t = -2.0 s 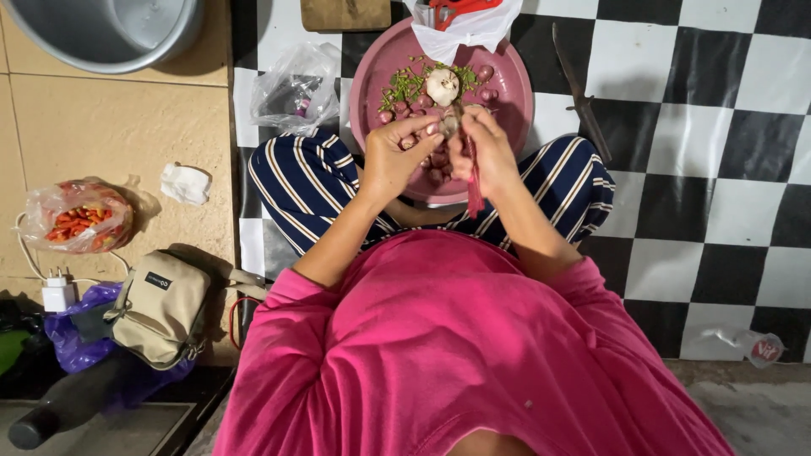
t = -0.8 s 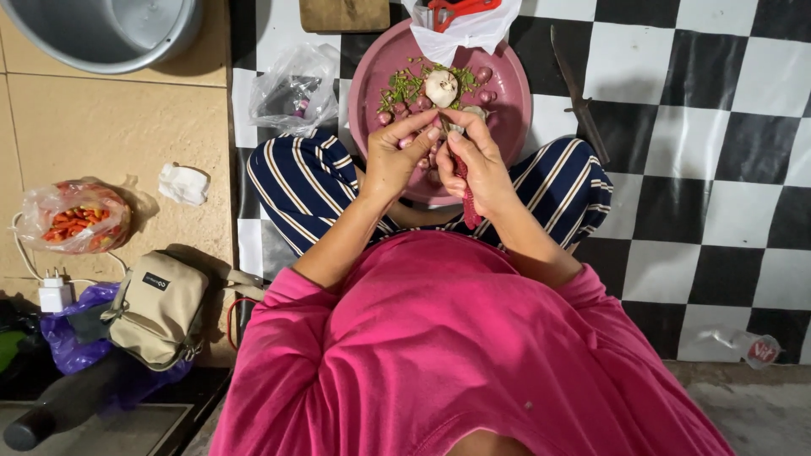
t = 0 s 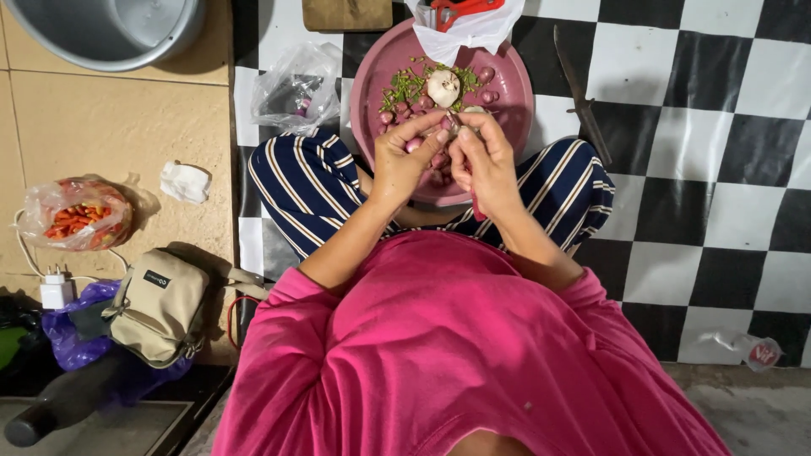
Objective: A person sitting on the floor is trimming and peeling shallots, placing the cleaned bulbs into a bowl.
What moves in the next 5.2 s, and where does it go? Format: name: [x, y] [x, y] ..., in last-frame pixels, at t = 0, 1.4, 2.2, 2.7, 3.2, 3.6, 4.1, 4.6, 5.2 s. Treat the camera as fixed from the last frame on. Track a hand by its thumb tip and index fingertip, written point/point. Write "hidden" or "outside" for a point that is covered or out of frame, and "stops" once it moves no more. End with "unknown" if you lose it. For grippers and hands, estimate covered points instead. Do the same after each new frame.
red-handled paring knife: [468, 168] [452, 139] [457, 140] [453, 135] [453, 140] [469, 171] [468, 171] [477, 174] [456, 144]
left hand: [450, 136]/[444, 116] [441, 136]/[439, 117] [441, 133]/[436, 115] [446, 137]/[442, 120] [440, 138]/[438, 122] [444, 139]/[442, 122] [437, 127]/[434, 113] stops
right hand: [467, 131]/[455, 117] [448, 146]/[447, 117] [459, 136]/[448, 116] [447, 144]/[446, 119] [448, 145]/[446, 121] [462, 133]/[453, 124] [460, 132]/[451, 119] [475, 128]/[466, 126] [455, 139]/[449, 116]

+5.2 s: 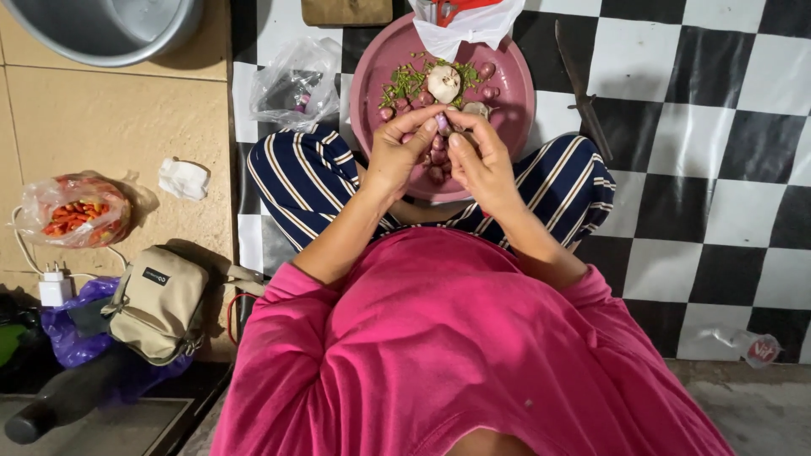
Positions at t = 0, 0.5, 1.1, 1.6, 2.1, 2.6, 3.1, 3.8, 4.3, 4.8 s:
red-handled paring knife: [456, 142] [459, 145] [484, 160] [451, 140] [485, 162] [461, 145] [454, 146] [449, 139] [457, 144] [481, 160]
plump purple shallot: hidden hidden hidden hidden hidden [366, 100] [426, 118] [429, 124] [439, 133] [446, 130]
left hand: [436, 120]/[439, 105] [442, 128]/[436, 110] [429, 118]/[436, 95] [440, 124]/[434, 104] [379, 98]/[375, 82] [353, 84]/[364, 81] [435, 135]/[429, 103] [431, 137]/[429, 107] [447, 149]/[451, 119] [439, 140]/[442, 112]
right hand: [455, 136]/[449, 113] [460, 135]/[451, 113] [488, 120]/[476, 100] [446, 146]/[446, 115] [487, 123]/[479, 108] [455, 143]/[461, 136] [452, 141]/[446, 110] [442, 149]/[438, 118] [448, 147]/[451, 133] [481, 120]/[477, 125]

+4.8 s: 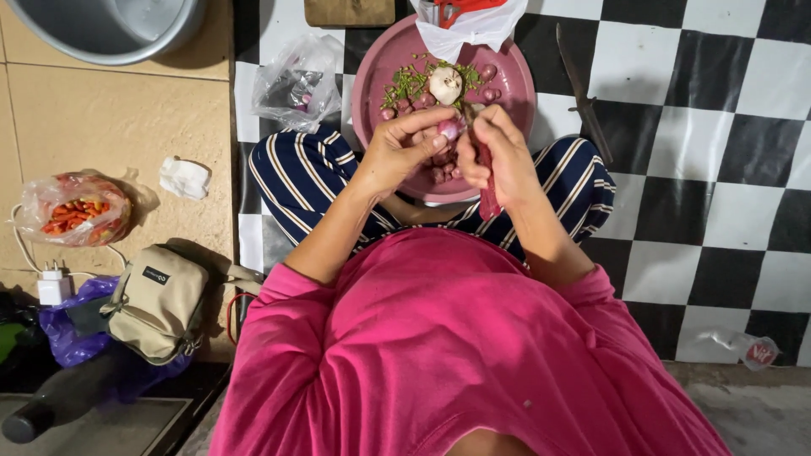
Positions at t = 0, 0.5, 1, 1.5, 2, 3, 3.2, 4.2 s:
red-handled paring knife: [483, 160] [459, 145] [460, 144] [466, 146] [489, 158] [461, 147] [459, 145] [465, 132]
plump purple shallot: [447, 129] [432, 117] [441, 130] [442, 130] [441, 126] [437, 120] stops
left hand: [440, 139]/[443, 111] [435, 130]/[434, 100] [436, 132]/[442, 115] [438, 135]/[442, 109] [434, 129]/[436, 92] [439, 130]/[439, 103] [438, 133]/[436, 106] [429, 123]/[430, 96]
right hand: [483, 119]/[478, 125] [460, 138]/[454, 105] [448, 146]/[446, 122] [467, 140]/[458, 129] [493, 116]/[484, 109] [463, 136]/[448, 121] [459, 138]/[445, 121] [458, 136]/[467, 114]

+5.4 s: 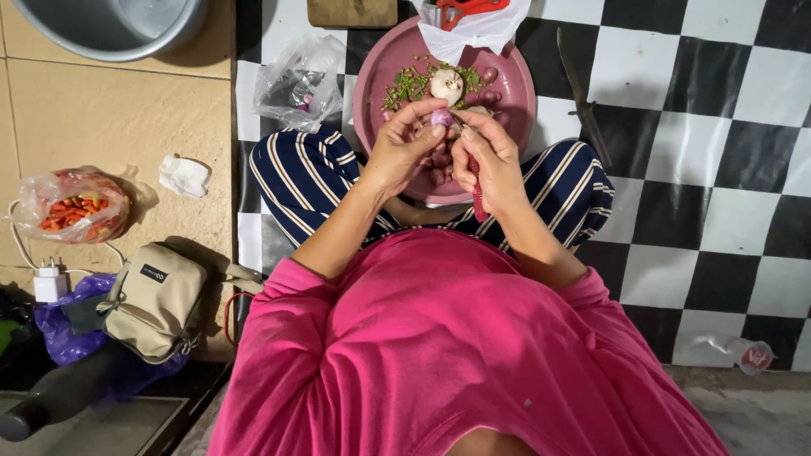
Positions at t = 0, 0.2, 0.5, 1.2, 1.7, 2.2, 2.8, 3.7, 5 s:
red-handled paring knife: [473, 167] [480, 161] [494, 155] [456, 145] [486, 163] [491, 181] [482, 178] [479, 168] [458, 142]
plump purple shallot: [441, 119] [443, 122] [445, 128] [438, 123] [438, 128] [371, 101] [305, 75] stops
reddish-purple shallot: hidden hidden hidden hidden hidden hidden [424, 107] [453, 116] [439, 133]
left hand: [441, 131]/[441, 102] [444, 131]/[444, 104] [444, 134]/[446, 100] [444, 135]/[443, 106] [442, 136]/[447, 108] [326, 95]/[324, 66] [430, 119]/[428, 97] [458, 129]/[457, 102] [440, 146]/[448, 127]
right hand: [468, 130]/[457, 113] [481, 124]/[470, 109] [501, 112]/[493, 100] [450, 152]/[450, 125] [487, 124]/[477, 106] [483, 147]/[474, 139] [469, 146]/[468, 127] [486, 105]/[480, 142] [448, 146]/[443, 124]

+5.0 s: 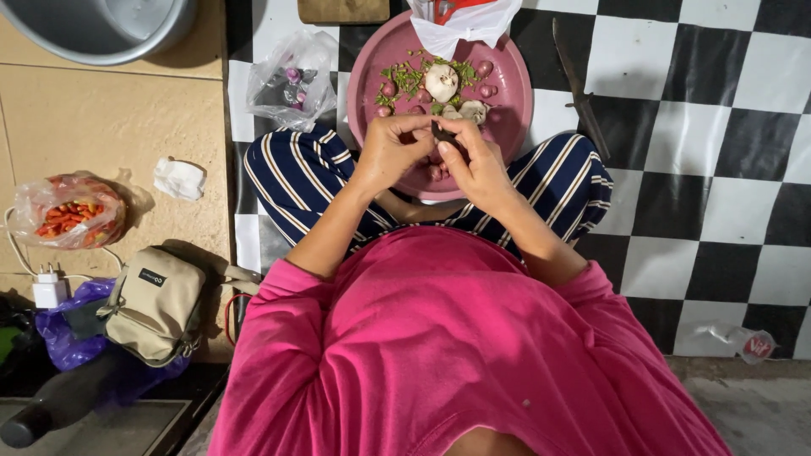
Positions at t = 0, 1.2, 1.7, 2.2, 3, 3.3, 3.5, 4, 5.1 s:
red-handled paring knife: [450, 141] [461, 167] [461, 168] [461, 147] [473, 164] [458, 141] [461, 147] [473, 163] [473, 167]
reddish-purple shallot: [431, 132] [439, 114] [445, 120] stops
left hand: [432, 144]/[439, 125] [436, 123]/[434, 104] [443, 131]/[438, 109] [454, 134]/[447, 112] [445, 128]/[446, 110] stops
right hand: [439, 144]/[434, 122] [456, 133]/[448, 105] [456, 135]/[451, 110] [455, 135]/[452, 117] [468, 129]/[459, 119] [450, 143]/[449, 119] [462, 136]/[451, 117] [472, 129]/[462, 116] [466, 134]/[456, 119]

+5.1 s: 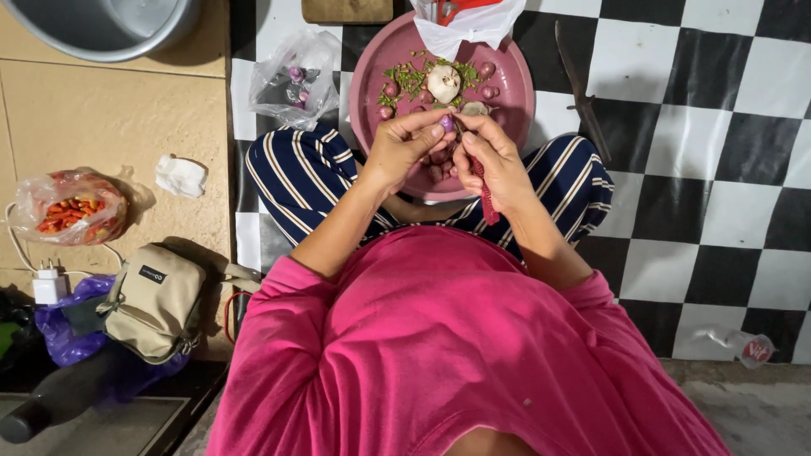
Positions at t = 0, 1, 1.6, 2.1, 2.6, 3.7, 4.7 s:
red-handled paring knife: [476, 167] [484, 160] [463, 148] [457, 137] [457, 137] [461, 142] [463, 144]
right hand: [470, 134]/[460, 120] [483, 127]/[472, 108] [458, 139]/[453, 112] [454, 138]/[446, 113] [449, 143]/[445, 115] [453, 149]/[460, 129] [460, 148]/[458, 118]

